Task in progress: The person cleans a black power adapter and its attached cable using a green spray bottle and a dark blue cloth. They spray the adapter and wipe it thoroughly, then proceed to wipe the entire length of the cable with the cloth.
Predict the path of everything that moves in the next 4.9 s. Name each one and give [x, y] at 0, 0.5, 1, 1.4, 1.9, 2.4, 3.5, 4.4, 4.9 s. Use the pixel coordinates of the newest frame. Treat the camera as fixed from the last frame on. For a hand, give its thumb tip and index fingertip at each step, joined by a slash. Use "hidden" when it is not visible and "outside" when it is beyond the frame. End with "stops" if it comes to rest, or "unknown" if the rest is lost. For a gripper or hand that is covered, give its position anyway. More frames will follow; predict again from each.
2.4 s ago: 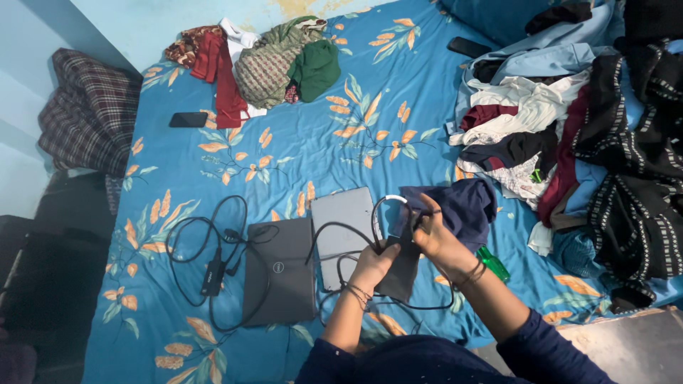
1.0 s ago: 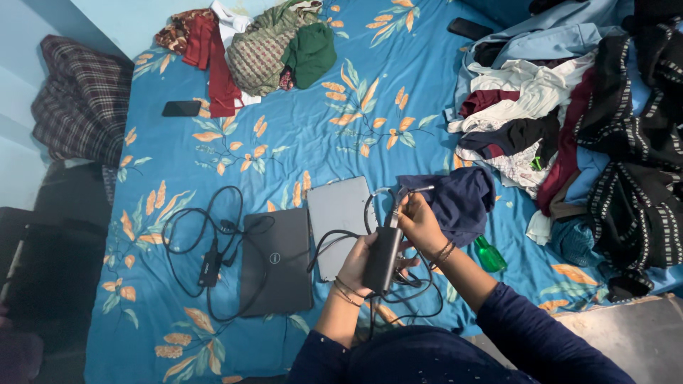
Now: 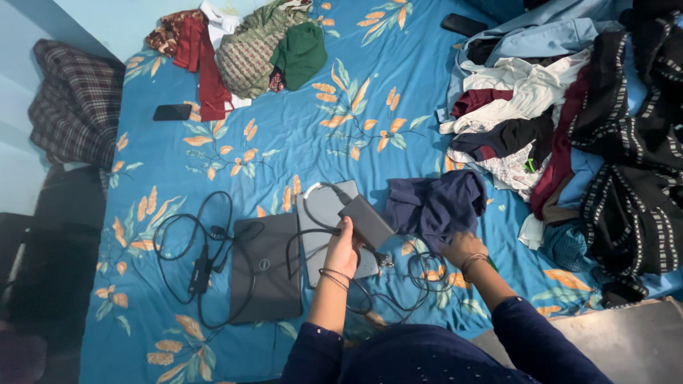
black power adapter with cable: [366, 222] [395, 262] [400, 258] [401, 238] [376, 215] [394, 230] [389, 236] [415, 242] [425, 248]
dark blue cloth: [438, 206] [437, 208] [464, 189] [501, 212] [424, 269] [390, 302] [415, 244] [533, 206] [502, 207]
left hand: [347, 221]/[354, 218] [378, 251]/[388, 255] [403, 235]/[405, 230] [415, 217]/[401, 189] [418, 247]/[406, 199] [324, 187]/[327, 204] [306, 192]/[303, 227] [320, 180]/[321, 210] [372, 197]/[379, 224]
right hand: [440, 250]/[455, 244] [451, 210]/[485, 196] [517, 173]/[497, 167] [539, 201]/[518, 184] [415, 216]/[408, 214] [387, 268]/[388, 269] [432, 247]/[417, 237] [586, 180]/[571, 171] [540, 185]/[524, 179]

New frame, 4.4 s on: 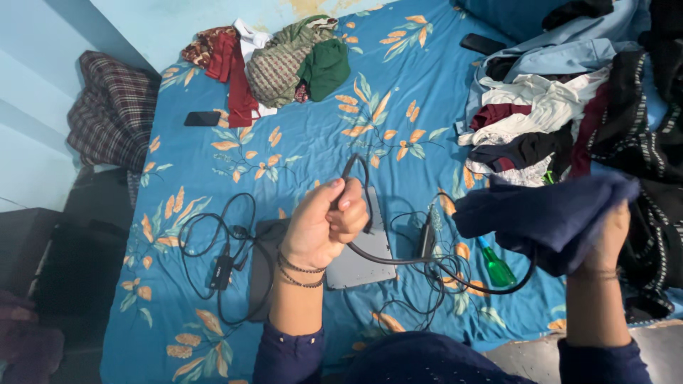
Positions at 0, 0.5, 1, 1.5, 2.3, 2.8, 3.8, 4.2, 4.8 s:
black power adapter with cable: [425, 241] [434, 248] [447, 220] [435, 203] [447, 241] [435, 247] [434, 225] [450, 235] [432, 243]
dark blue cloth: [544, 219] [512, 218] [456, 249] [435, 240] [406, 283] [410, 304] [425, 262] [429, 275] [404, 282]
left hand: [338, 180]/[337, 208] [385, 198]/[391, 224] [457, 247]/[450, 262] [434, 264]/[423, 266] [368, 199]/[377, 216] [288, 190]/[312, 211] [331, 207]/[347, 210] [409, 224]/[419, 227] [330, 217]/[354, 232]
right hand: [599, 196]/[584, 187] [553, 200]/[537, 194] [443, 226]/[438, 216] [448, 219]/[437, 216] [405, 265]/[404, 262] [409, 287]/[408, 286] [441, 251]/[442, 240] [409, 244]/[410, 233] [417, 278]/[415, 261]

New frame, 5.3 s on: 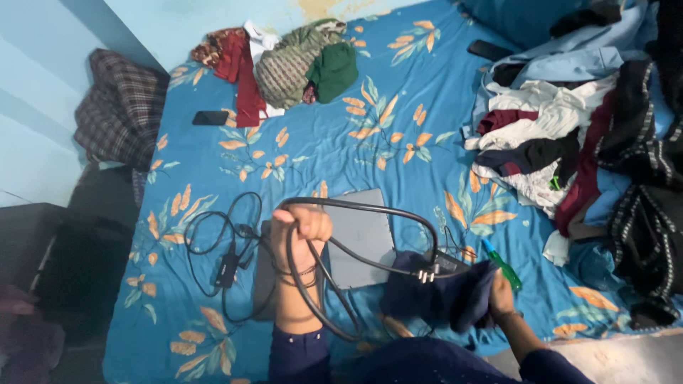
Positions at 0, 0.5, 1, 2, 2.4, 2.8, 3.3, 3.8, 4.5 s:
black power adapter with cable: [427, 261] [435, 268] [416, 308] [409, 260] [409, 253] [413, 230] [407, 232] [409, 235] [401, 232]
dark blue cloth: [443, 293] [538, 232] [426, 282] [457, 273] [460, 271] [461, 262] [444, 279] [442, 261] [474, 265]
left hand: [274, 216]/[303, 236] [358, 231]/[361, 241] [406, 256]/[400, 256] [364, 241]/[369, 241] [356, 232]/[361, 234] [388, 258]/[383, 231] [395, 242]/[407, 214] [380, 227]/[390, 228] [353, 207]/[363, 217]
right hand: [496, 263]/[485, 273] [582, 225]/[562, 210] [421, 258]/[420, 236] [475, 248]/[473, 245] [491, 238]/[489, 237] [493, 216]/[492, 228] [441, 250]/[444, 247] [476, 219]/[465, 227] [467, 223]/[459, 216]

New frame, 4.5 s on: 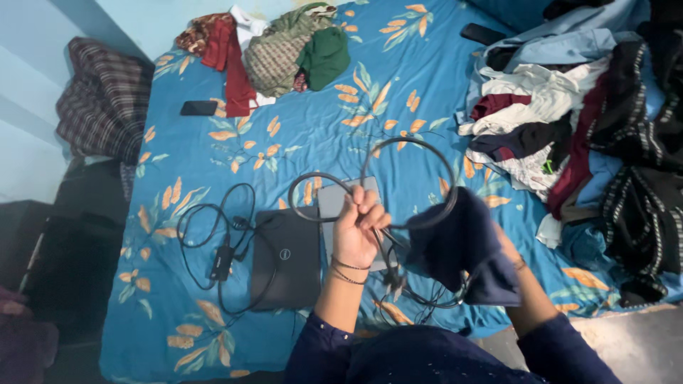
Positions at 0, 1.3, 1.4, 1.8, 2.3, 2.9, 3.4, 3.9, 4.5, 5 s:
black power adapter with cable: [395, 219] [425, 240] [400, 227] [411, 234] [419, 244] [418, 231] [408, 235] [424, 272] [458, 270] [462, 246]
dark blue cloth: [467, 247] [403, 274] [400, 268] [406, 270] [424, 264] [421, 262] [472, 227] [481, 218] stops
left hand: [345, 195]/[356, 204] [360, 212]/[357, 208] [380, 224]/[375, 219] [405, 237]/[402, 232] [417, 242]/[406, 237] [411, 227]/[398, 230] [402, 223]/[390, 228] [389, 189]/[381, 194] [414, 168]/[411, 165] [437, 212]/[436, 217]
right hand: [460, 206]/[452, 199] [433, 271]/[442, 259] [423, 265]/[429, 248] [413, 251]/[420, 235] [422, 245]/[426, 231] [441, 250]/[445, 236] [504, 214]/[521, 215] [424, 258]/[430, 252] [467, 261]/[474, 234] [479, 231]/[467, 228]

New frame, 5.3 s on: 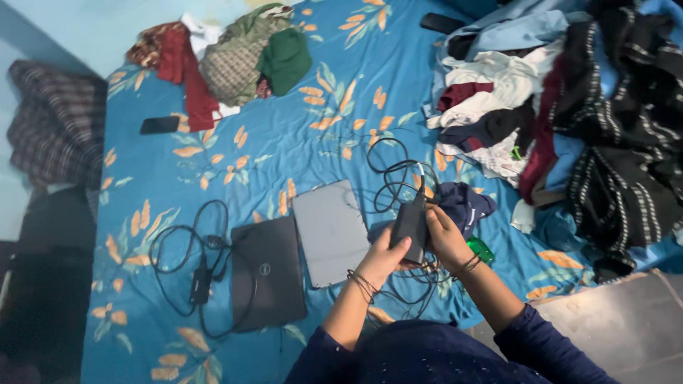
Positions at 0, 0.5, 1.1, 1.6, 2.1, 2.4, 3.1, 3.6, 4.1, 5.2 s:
black power adapter with cable: [410, 231] [374, 212] [375, 193] [420, 207] [400, 224] [394, 209] [415, 192] [405, 224] stops
green spray bottle: [480, 251] [480, 251] [480, 251] [480, 251] [480, 251] [480, 251] [480, 251] [480, 251] [468, 229] [428, 233]
left hand: [408, 238]/[408, 226] [356, 216]/[374, 218] [370, 193]/[374, 192] [414, 209]/[405, 213] [404, 234]/[411, 234] [381, 230]/[390, 221] [405, 251]/[413, 249] [390, 261]/[397, 253] [400, 270]/[400, 260] [395, 265]/[399, 261]
right hand: [429, 212]/[418, 207] [409, 244]/[402, 261] [464, 267]/[465, 282] [447, 252]/[436, 265] [401, 302]/[392, 300] [415, 279]/[413, 293] [411, 192]/[402, 194] [420, 230]/[416, 230] [459, 233]/[472, 216] [435, 228]/[433, 201]

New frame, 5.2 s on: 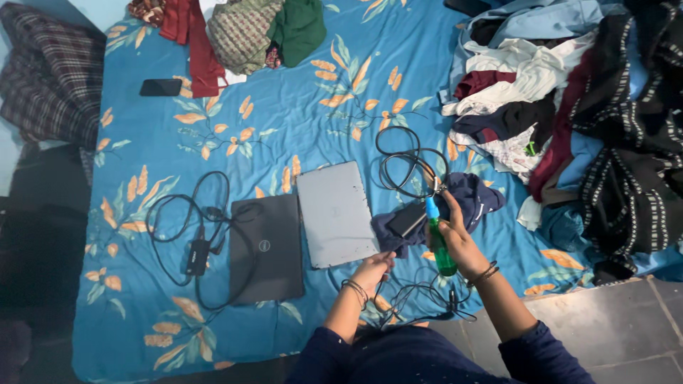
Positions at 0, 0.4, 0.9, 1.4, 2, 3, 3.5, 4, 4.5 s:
green spray bottle: [440, 239] [428, 255] [423, 269] [423, 253] [419, 262] [479, 292] [456, 264] [463, 224] hidden
left hand: [393, 258]/[398, 253] [383, 263]/[391, 251] [392, 261]/[397, 250] [394, 263]/[397, 250] [386, 245]/[388, 230] [405, 251]/[411, 252] [420, 267]/[415, 243] [401, 245]/[406, 259] [393, 217]/[414, 221]
right hand: [441, 228]/[441, 199] [424, 258]/[417, 221] [420, 276]/[409, 244] [421, 258]/[414, 227] [417, 270]/[406, 238] [472, 274]/[484, 251] [448, 257]/[449, 227] [450, 220]/[443, 181] [433, 242]/[422, 217]

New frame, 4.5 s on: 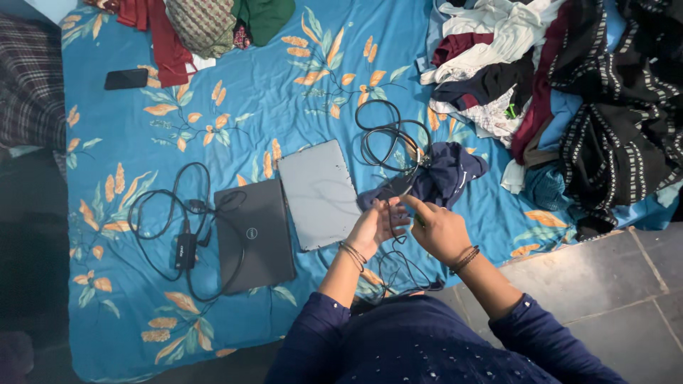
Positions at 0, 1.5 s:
left hand: [377, 198]/[398, 200] [370, 180]/[384, 177]
right hand: [417, 220]/[404, 195] [414, 249]/[408, 214]

